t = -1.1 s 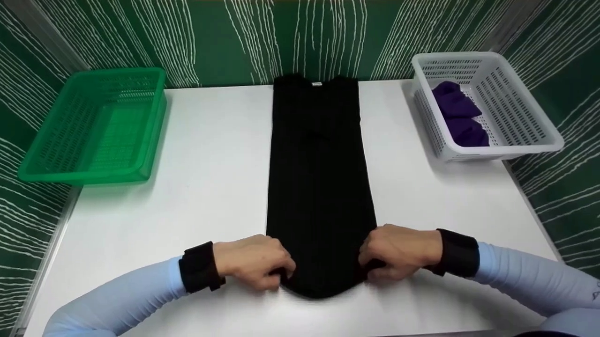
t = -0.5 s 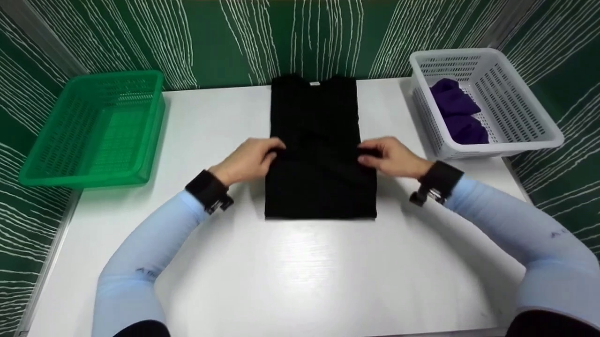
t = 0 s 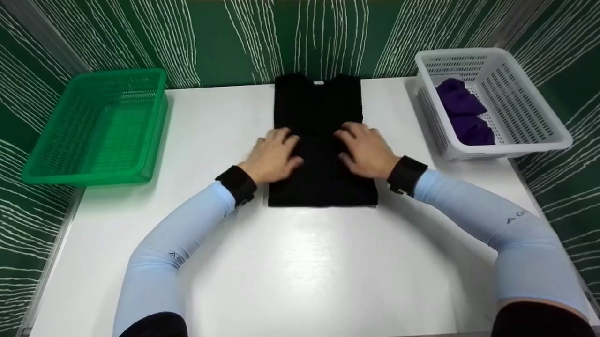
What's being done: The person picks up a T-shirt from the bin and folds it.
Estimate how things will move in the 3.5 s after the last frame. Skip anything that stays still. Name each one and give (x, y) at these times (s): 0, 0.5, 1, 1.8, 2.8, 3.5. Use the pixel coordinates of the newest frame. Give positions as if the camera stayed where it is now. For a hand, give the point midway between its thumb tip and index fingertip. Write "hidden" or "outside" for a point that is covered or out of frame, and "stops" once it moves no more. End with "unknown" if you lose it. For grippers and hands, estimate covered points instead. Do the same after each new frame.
black T-shirt: (321, 143) (319, 142) (319, 142) (318, 143) (310, 168) (309, 137)
left hand: (307, 144) (328, 171) (310, 177) (289, 194) (278, 214) (280, 105)
right hand: (352, 142) (334, 169) (368, 169) (372, 201) (384, 215) (352, 95)

